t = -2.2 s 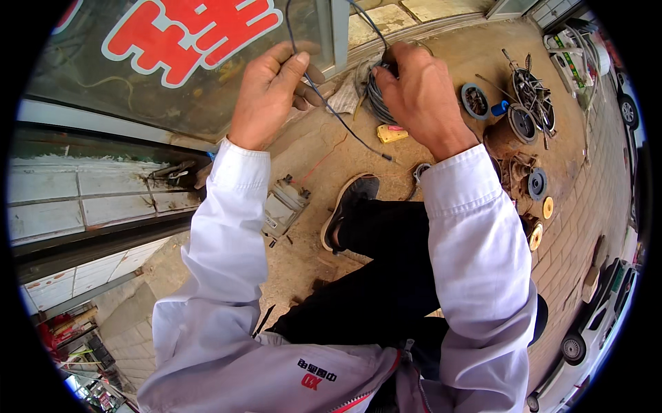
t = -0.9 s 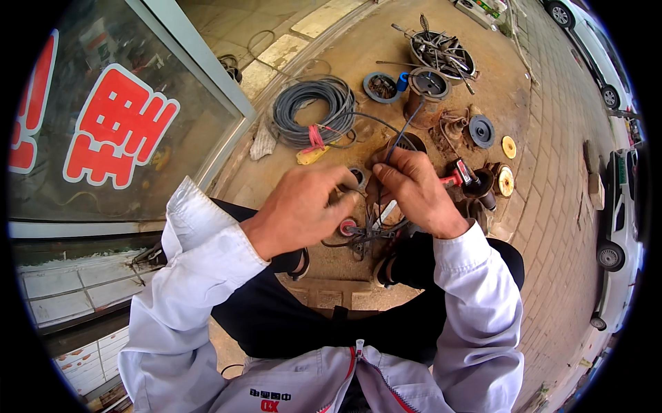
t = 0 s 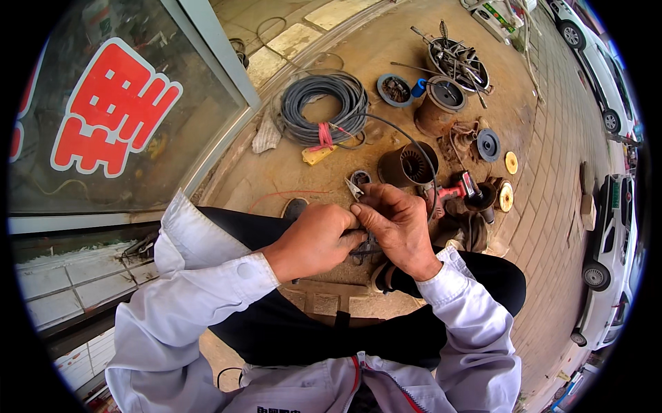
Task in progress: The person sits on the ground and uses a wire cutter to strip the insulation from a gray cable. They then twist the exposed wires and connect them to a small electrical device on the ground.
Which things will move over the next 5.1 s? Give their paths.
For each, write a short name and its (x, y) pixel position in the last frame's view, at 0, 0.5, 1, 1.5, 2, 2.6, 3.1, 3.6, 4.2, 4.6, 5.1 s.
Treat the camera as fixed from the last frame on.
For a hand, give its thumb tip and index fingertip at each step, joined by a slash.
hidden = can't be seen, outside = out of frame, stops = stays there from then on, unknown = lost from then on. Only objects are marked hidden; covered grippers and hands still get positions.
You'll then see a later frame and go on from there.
black test lead with alligator clip: (357, 194) (359, 193) (359, 207) (364, 180) (355, 168) (353, 169) (351, 168) (310, 188) stops
left hand: (363, 239)/(356, 237) (343, 223)/(335, 219) (332, 223)/(332, 212) (348, 258)/(348, 233) (347, 257)/(344, 227) (344, 257)/(345, 225) (346, 254)/(345, 229) (343, 258)/(347, 239) (155, 211)/(154, 201) (239, 277)/(213, 259) (252, 261)/(226, 239)
right hand: (357, 207)/(359, 194) (366, 205)/(364, 194) (358, 220)/(356, 202) (352, 147)/(357, 146) (344, 143)/(349, 142) (342, 142)/(347, 140) (340, 140)/(349, 140) (371, 136)/(379, 141) (486, 194)/(485, 199) (465, 201)/(465, 202) (438, 204)/(440, 204)

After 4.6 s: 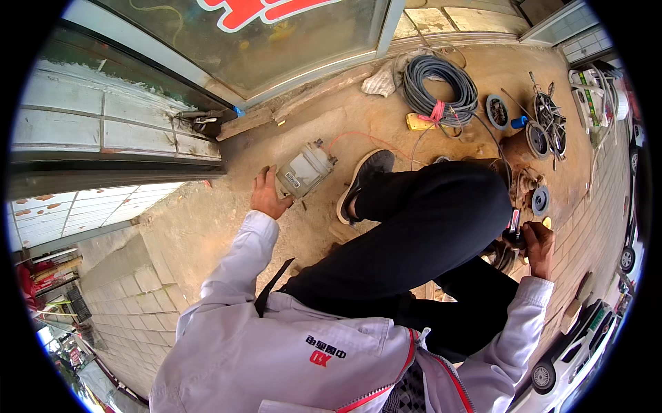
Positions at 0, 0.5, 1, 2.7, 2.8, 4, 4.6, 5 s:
left hand: (288, 195)/(272, 166) (310, 186)/(297, 152) (304, 161)/(290, 148) (289, 207)/(269, 167) (289, 209)/(269, 168) (282, 197)/(268, 181) (294, 200)/(270, 184) (293, 198)/(270, 187)
right hand: (526, 224)/(523, 226) (510, 214)/(508, 216) (508, 215)/(505, 216) (496, 216)/(495, 213) (496, 216)/(495, 213) (493, 217)/(491, 215) stops

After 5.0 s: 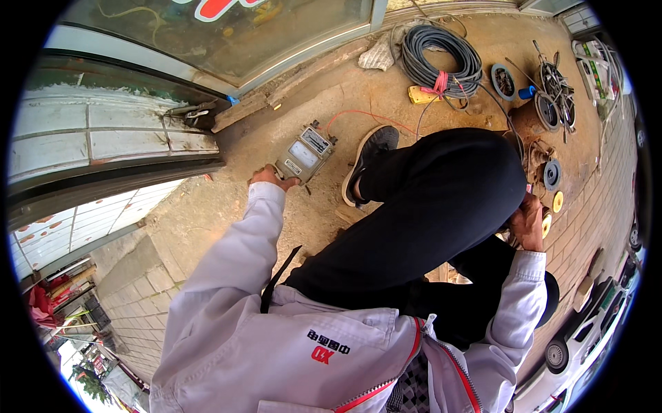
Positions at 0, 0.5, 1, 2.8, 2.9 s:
gray hand-crank insulation tester: (305, 155) (305, 155) (305, 156) (324, 125) (324, 125)
left hand: (297, 183)/(273, 174) (300, 185)/(294, 193) (282, 181)/(272, 173) (306, 136)/(285, 100) (303, 134)/(282, 96)
right hand: (506, 196)/(504, 195) (506, 198)/(504, 196) (506, 202)/(503, 192) (503, 152)/(508, 149) (494, 145)/(500, 141)

